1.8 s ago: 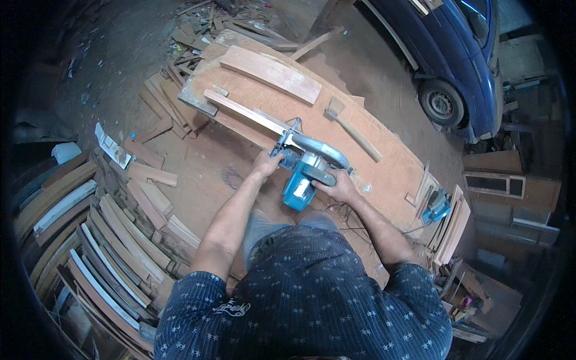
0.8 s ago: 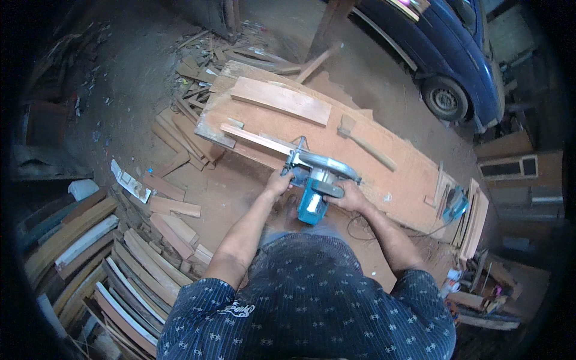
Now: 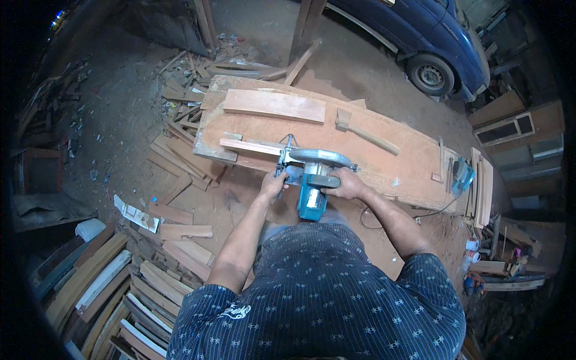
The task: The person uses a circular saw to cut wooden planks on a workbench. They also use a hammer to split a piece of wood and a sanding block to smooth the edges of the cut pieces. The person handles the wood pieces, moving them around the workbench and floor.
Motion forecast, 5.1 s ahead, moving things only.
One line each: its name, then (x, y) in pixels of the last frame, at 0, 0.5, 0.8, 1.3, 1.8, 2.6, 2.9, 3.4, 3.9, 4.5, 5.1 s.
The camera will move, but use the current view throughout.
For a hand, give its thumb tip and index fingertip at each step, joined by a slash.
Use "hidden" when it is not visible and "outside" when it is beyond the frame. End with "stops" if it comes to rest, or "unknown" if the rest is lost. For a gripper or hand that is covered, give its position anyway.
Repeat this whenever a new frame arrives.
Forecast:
teal circular saw: (315, 175) (305, 176) (300, 174) (288, 172) (277, 172) (257, 170) (253, 170) (243, 168) (236, 167) (224, 164) (210, 161)
left hand: (287, 172)/(288, 178) (278, 173)/(277, 177) (273, 172)/(272, 176) (262, 170)/(262, 174) (251, 168)/(251, 173) (234, 167)/(233, 172) (230, 166)/(231, 170) (221, 164)/(221, 169) (216, 164)/(215, 167) (205, 161)/(205, 166) (193, 159)/(194, 164)
right hand: (325, 192)/(330, 185) (315, 193)/(318, 185) (308, 191)/(313, 184) (295, 189)/(302, 183) (282, 188)/(287, 181) (262, 187)/(268, 180) (256, 188)/(262, 180) (245, 185)/(249, 178) (236, 183)/(240, 176) (222, 180)/(227, 172) (201, 175)/(208, 167)

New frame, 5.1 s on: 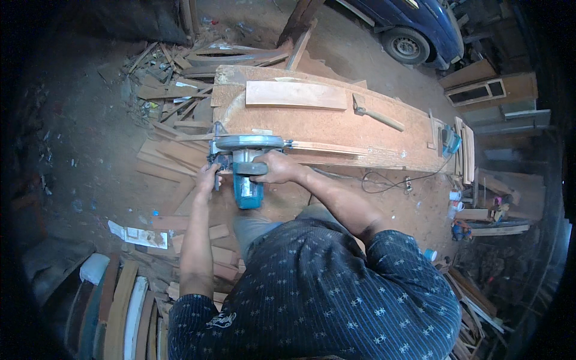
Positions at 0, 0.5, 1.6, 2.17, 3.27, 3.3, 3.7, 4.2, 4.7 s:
teal circular saw: (248, 162) (305, 164) (403, 239) (415, 235) (396, 173) (394, 171) (382, 164) (379, 162) (375, 161)
narrow wooden plank: (309, 146) (309, 146) (409, 141) (324, 147) (303, 144) stops
left hand: (218, 163)/(218, 168) (264, 158)/(258, 157) (400, 138)/(401, 122) (285, 152)/(283, 143) (375, 165)/(366, 167) (372, 164)/(363, 166) (357, 163)/(348, 165) (354, 161)/(343, 163) (350, 161)/(339, 163)
right hand: (255, 181)/(256, 171) (325, 192)/(321, 174) (407, 241)/(408, 239) (423, 238)/(425, 233) (409, 185)/(409, 178) (408, 184)/(408, 177) (398, 176)/(393, 167) (396, 173)/(391, 165) (391, 173)/(387, 164)

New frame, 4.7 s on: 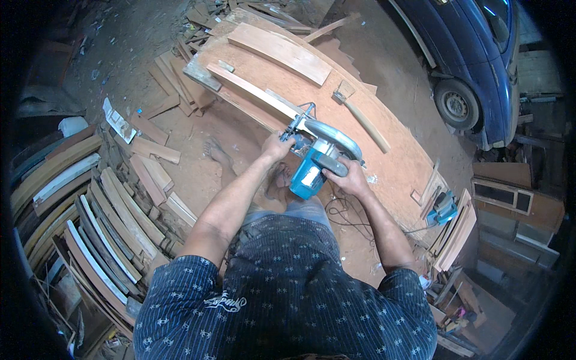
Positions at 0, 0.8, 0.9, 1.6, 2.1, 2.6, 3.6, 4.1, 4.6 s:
teal circular saw: (321, 154) (308, 146) (305, 146) (284, 138) (271, 132) (259, 124) (231, 105) (221, 97) (207, 90)
left hand: (294, 140)/(285, 138) (282, 135)/(275, 134) (280, 134)/(273, 133) (262, 125)/(256, 124) (251, 120)/(245, 121) (240, 114)/(236, 114) (214, 97)/(211, 99) (205, 90)/(202, 92) (194, 83)/(192, 85)
right hand: (325, 173)/(331, 164) (309, 165)/(316, 158) (307, 164)/(314, 157) (283, 154)/(291, 149) (267, 145)/(276, 142) (254, 136)/(262, 132) (222, 118)/(232, 115) (211, 109)/(221, 106) (192, 98)/(204, 95)

